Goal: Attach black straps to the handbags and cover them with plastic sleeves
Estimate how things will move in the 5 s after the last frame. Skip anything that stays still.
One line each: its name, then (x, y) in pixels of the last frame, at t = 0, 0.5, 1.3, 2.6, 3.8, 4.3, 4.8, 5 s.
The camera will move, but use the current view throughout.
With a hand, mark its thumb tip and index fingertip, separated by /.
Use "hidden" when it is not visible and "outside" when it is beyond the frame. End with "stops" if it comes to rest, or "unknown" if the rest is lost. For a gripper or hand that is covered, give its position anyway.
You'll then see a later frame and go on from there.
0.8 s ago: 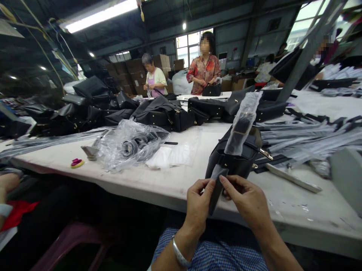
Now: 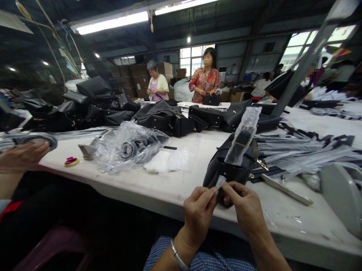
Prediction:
small clear plastic sleeve: (219, 188) (218, 187) (216, 189) hidden (218, 194) (221, 198) (215, 196) (218, 195)
left hand: (215, 194)/(219, 188) (213, 201)/(222, 191) (220, 198)/(218, 202) unknown
right hand: (220, 182)/(221, 193) (217, 184)/(218, 196) (245, 184)/(240, 188) (338, 230)/(333, 232) (215, 188)/(210, 189) (208, 194)/(207, 192) (225, 190)/(208, 189) (209, 187)/(203, 190)

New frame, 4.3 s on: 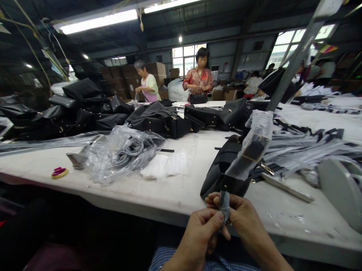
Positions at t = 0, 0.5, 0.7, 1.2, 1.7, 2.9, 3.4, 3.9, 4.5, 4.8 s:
black handbag with wrapped handle: (229, 173) (229, 171) (230, 173) (230, 179) (253, 177) (237, 175) (242, 178) stops
small clear plastic sleeve: (225, 205) (218, 204) (221, 203) (221, 203) (352, 231) hidden hidden hidden hidden hidden
small clear plastic sleeve: hidden hidden hidden hidden hidden hidden hidden (179, 184) (192, 239) (191, 250)
left hand: (223, 209)/(225, 231) (216, 207)/(218, 224) (218, 210)/(218, 225) (220, 209)/(224, 223) (200, 197)/(203, 188) (181, 187)/(184, 184) (155, 165)/(151, 157) (178, 176)/(178, 177) (202, 230)/(191, 228) (201, 243)/(190, 239)
right hand: (211, 201)/(209, 199) (228, 197)/(211, 196) (211, 195)/(205, 198) (283, 141)/(261, 137) (265, 69)/(263, 87) (221, 193)/(218, 199) (225, 206)/(219, 205) unknown

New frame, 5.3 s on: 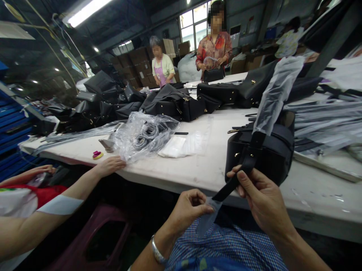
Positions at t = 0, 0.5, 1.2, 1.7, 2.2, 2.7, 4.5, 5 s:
small clear plastic sleeve: (207, 216) (219, 205) (237, 190) (232, 188) (239, 180) (237, 180) hidden (239, 181)
left hand: (217, 210)/(207, 205) (222, 187)/(223, 194) (236, 173)/(239, 175) (234, 179)/(236, 184) (235, 180)/(237, 180) (233, 194)/(242, 181) unknown
right hand: (237, 173)/(233, 169) (239, 174)/(231, 171) (240, 177)/(242, 188) (240, 174)/(242, 184) (239, 171)/(244, 188) (234, 178)/(241, 194) outside outside

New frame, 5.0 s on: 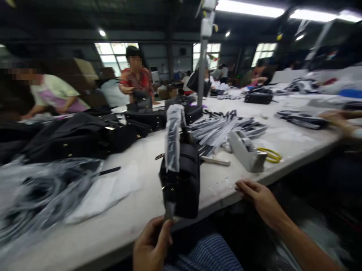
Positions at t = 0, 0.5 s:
right hand: (236, 181)/(235, 185) (167, 216)/(173, 226)

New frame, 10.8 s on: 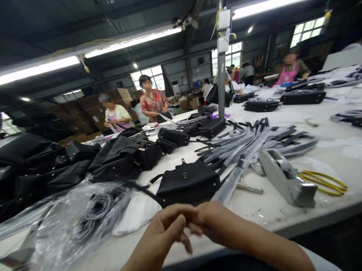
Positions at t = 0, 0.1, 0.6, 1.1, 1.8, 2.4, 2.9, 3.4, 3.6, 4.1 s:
black strap in plastic sleeve: (218, 199) (215, 209) (196, 232) (217, 254) outside (176, 268) outside outside outside (193, 221)
left hand: (183, 216)/(194, 217) (188, 199)/(189, 188) (198, 228)/(198, 239) outside (195, 270)/outside outside/(171, 250) outside outside outside (192, 222)/(199, 234)
right hand: (193, 228)/(192, 232) (189, 243)/(188, 244) (223, 204)/(220, 202) (218, 193)/(217, 194) (212, 214)/(213, 220) (214, 227)/(213, 222) (216, 228)/(213, 227) (217, 221)/(216, 221) (212, 218)/(212, 219) (201, 194)/(198, 197)

